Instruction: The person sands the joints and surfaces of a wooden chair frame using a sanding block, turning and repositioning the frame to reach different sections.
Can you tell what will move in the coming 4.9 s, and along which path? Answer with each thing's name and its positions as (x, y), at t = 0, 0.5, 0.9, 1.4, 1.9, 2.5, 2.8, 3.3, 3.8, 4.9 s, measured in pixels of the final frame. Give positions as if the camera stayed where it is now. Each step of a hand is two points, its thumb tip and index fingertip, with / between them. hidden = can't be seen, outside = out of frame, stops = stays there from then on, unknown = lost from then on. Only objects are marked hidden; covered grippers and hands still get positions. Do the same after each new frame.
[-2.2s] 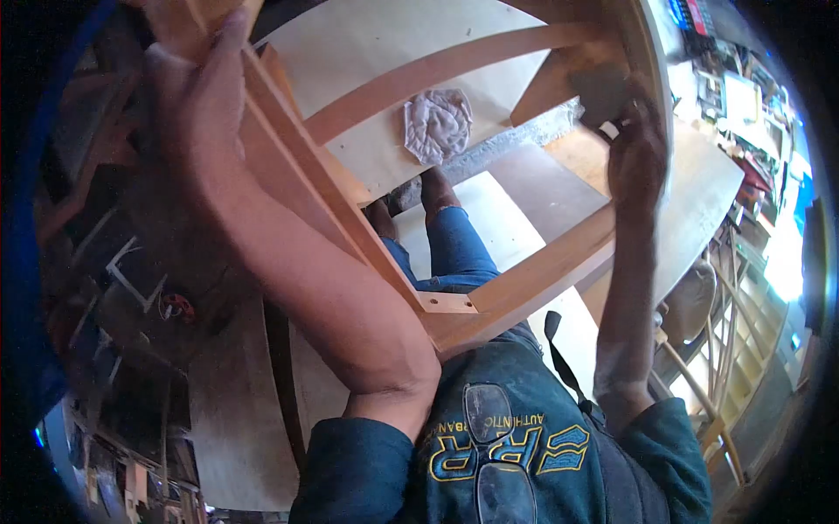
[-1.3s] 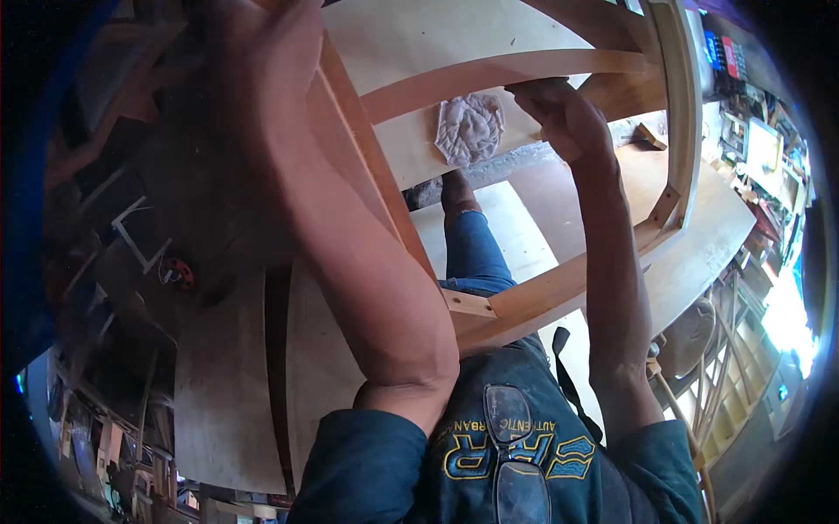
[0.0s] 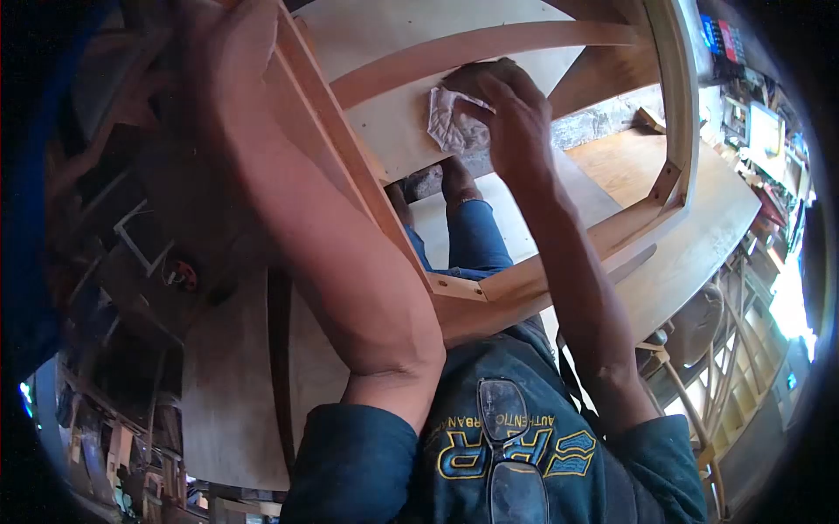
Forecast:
wooden chair frame: (475, 46) (408, 64) (496, 38) (612, 29) (612, 29) (479, 47) (472, 50) stops
gray sandpaper piece: (477, 77) (418, 55) (432, 49) (449, 43) (450, 96) (334, 123) (351, 127) (364, 120) (354, 121) (350, 125)
right hand: (488, 75)/(477, 62) (471, 82)/(419, 66) unknown

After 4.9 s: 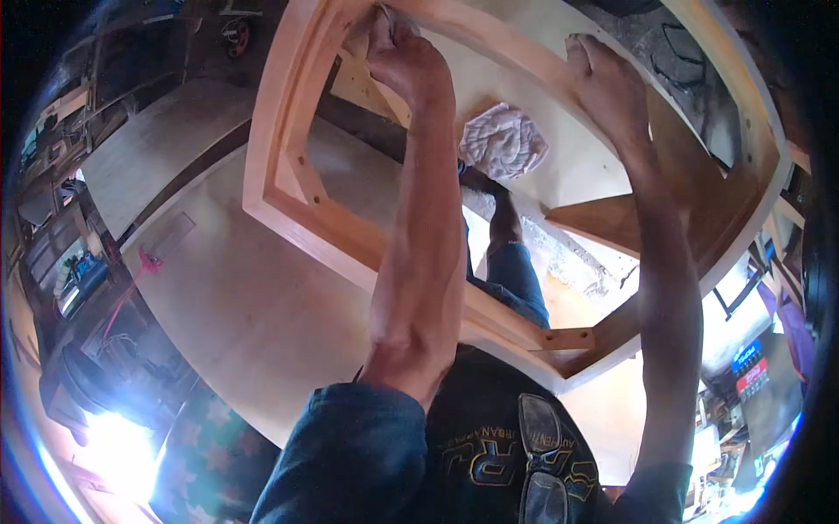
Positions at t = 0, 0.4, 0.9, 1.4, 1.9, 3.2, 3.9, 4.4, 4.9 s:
wooden chair frame: (524, 55) (527, 56) (534, 59) (527, 55) (523, 53) (504, 44) (554, 66) (536, 62) (556, 72)
gray sandpaper piece: (393, 22) (398, 28) (416, 25) (441, 30) (425, 31) (518, 91) (458, 43) (493, 61) (573, 116)
left hand: (400, 22)/(398, 8) (411, 32)/(414, 26) (433, 30)/(425, 15) (459, 40)/(444, 22) (443, 39)/(430, 20) (525, 91)/(525, 74) (483, 63)/(475, 53) (519, 80)/(506, 68) (648, 188)/(642, 182)
right hand: (575, 44)/(577, 45) (576, 45)/(576, 43) (578, 47)/(577, 42) (574, 41)/(578, 39) (577, 44)/(581, 37) (584, 40)/(587, 54) (593, 37)/(597, 60) (590, 36)/(593, 56) (619, 58)/(607, 68)

